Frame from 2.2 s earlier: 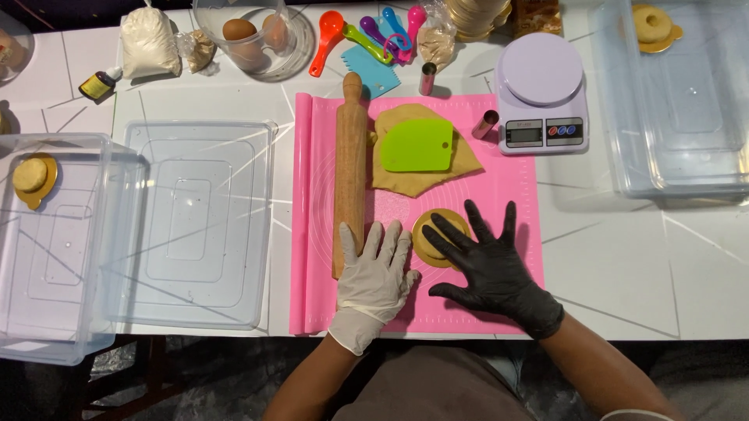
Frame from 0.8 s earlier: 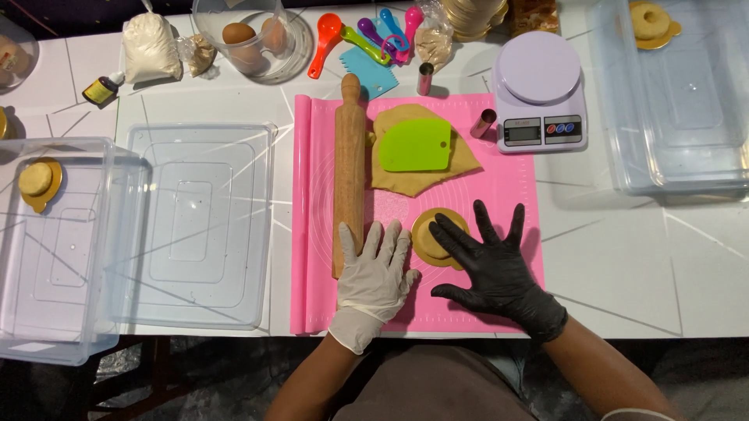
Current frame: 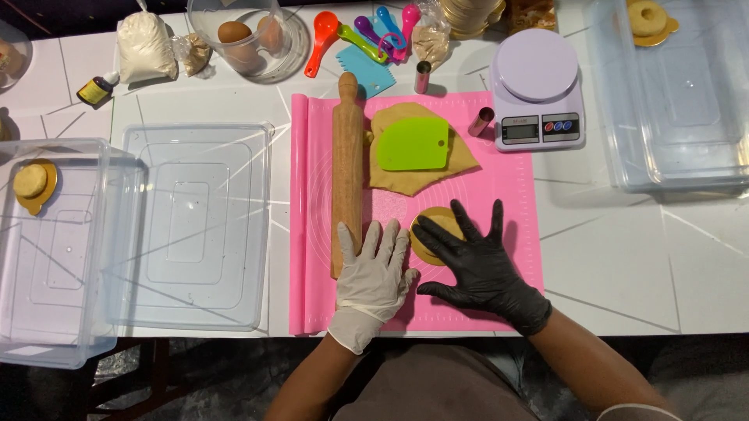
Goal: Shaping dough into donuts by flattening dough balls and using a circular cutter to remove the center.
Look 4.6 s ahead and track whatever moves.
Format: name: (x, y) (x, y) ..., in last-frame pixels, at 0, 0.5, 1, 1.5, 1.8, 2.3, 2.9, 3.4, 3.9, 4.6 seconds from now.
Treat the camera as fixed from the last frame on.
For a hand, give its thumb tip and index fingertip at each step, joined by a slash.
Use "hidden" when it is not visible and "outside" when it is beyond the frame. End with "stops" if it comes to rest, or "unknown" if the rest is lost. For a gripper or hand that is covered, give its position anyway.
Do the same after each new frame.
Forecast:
right hand: (417, 291)/(414, 232) (420, 303)/(417, 241) (425, 288)/(425, 227) (416, 292)/(413, 230) (426, 302)/(424, 240) (423, 292)/(424, 226) (419, 291)/(417, 230) (429, 286)/(430, 225) (526, 263)/(508, 192) (500, 246)/(493, 185)

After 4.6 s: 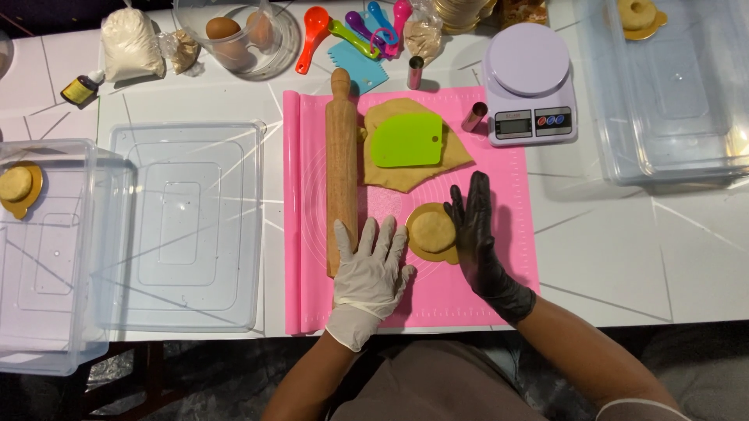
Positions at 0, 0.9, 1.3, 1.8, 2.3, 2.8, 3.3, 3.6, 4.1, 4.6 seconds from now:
right hand: (491, 243)/(484, 181) (497, 231)/(482, 173) (494, 236)/(475, 175) (487, 238)/(473, 179) (518, 237)/(495, 178) (496, 224)/(480, 175) (511, 234)/(490, 171) (493, 232)/(481, 171) (460, 257)/(455, 191) (436, 286)/(440, 216)

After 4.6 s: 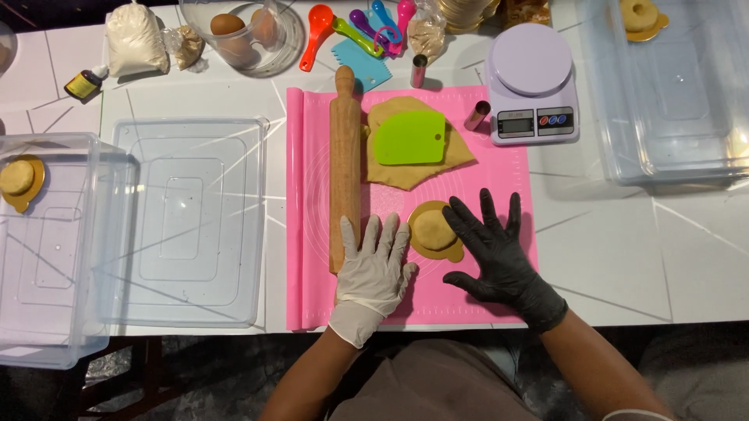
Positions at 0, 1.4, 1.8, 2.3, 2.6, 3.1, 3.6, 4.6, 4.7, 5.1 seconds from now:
right hand: (438, 282)/(444, 211) (424, 288)/(422, 227) (430, 285)/(428, 226) (414, 272)/(413, 212) (421, 269)/(424, 208) (427, 279)/(427, 219) (421, 288)/(419, 226) (416, 277)/(421, 218) (418, 278)/(421, 217) (426, 268)/(433, 207)

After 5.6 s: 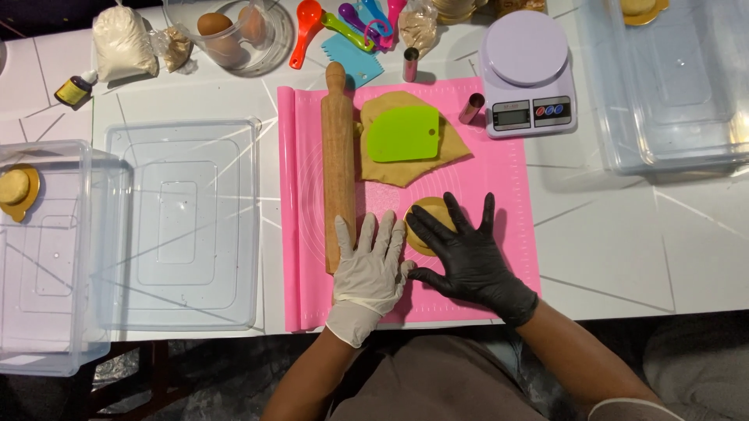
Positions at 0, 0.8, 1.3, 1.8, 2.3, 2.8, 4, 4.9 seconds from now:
right hand: (410, 273)/(408, 218) (417, 274)/(422, 211) (406, 279)/(406, 217) (405, 295)/(405, 220) (410, 289)/(411, 217) (411, 283)/(413, 210) (511, 229)/(479, 161) (507, 213)/(470, 153)

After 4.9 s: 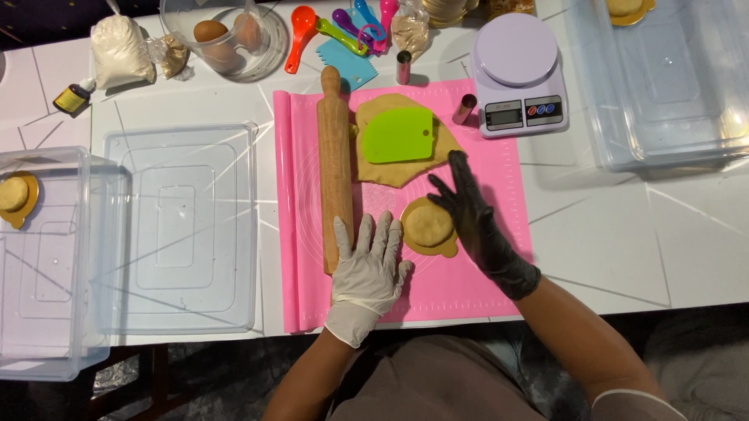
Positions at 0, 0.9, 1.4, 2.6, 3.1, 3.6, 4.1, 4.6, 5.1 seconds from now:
right hand: (499, 212)/(463, 154) (473, 229)/(454, 169) (488, 213)/(464, 162) (472, 218)/(455, 161) (472, 220)/(455, 158) (473, 221)/(452, 161) (479, 221)/(456, 159) (471, 220)/(448, 160) (507, 206)/(472, 152)

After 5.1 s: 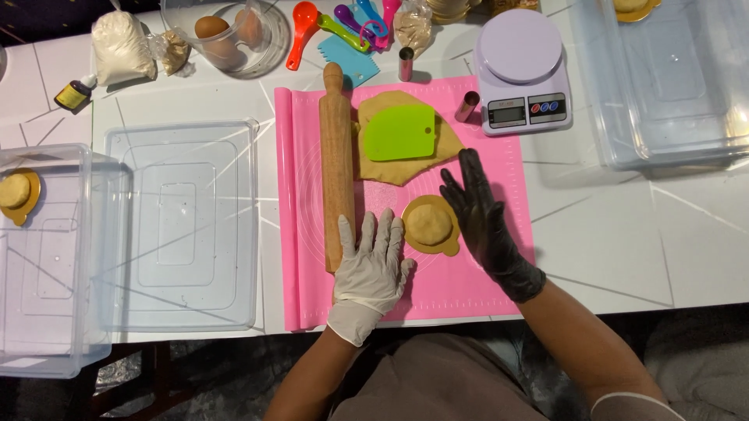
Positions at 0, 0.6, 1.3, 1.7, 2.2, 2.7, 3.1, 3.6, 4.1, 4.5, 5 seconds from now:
small metal tube cutter: (467, 106) (467, 106) (467, 106) (467, 106) (467, 106) (467, 106) (467, 106) (466, 108) (475, 124) (437, 217) (430, 221)
right hand: (507, 206)/(472, 151) (479, 213)/(463, 163) (486, 225)/(466, 162) (469, 218)/(452, 159) (466, 219)/(439, 161) (501, 215)/(470, 157) (459, 231)/(436, 174) (461, 115)/(461, 82) (473, 136)/(480, 106) (445, 228)/(430, 210) (443, 230)/(425, 216)

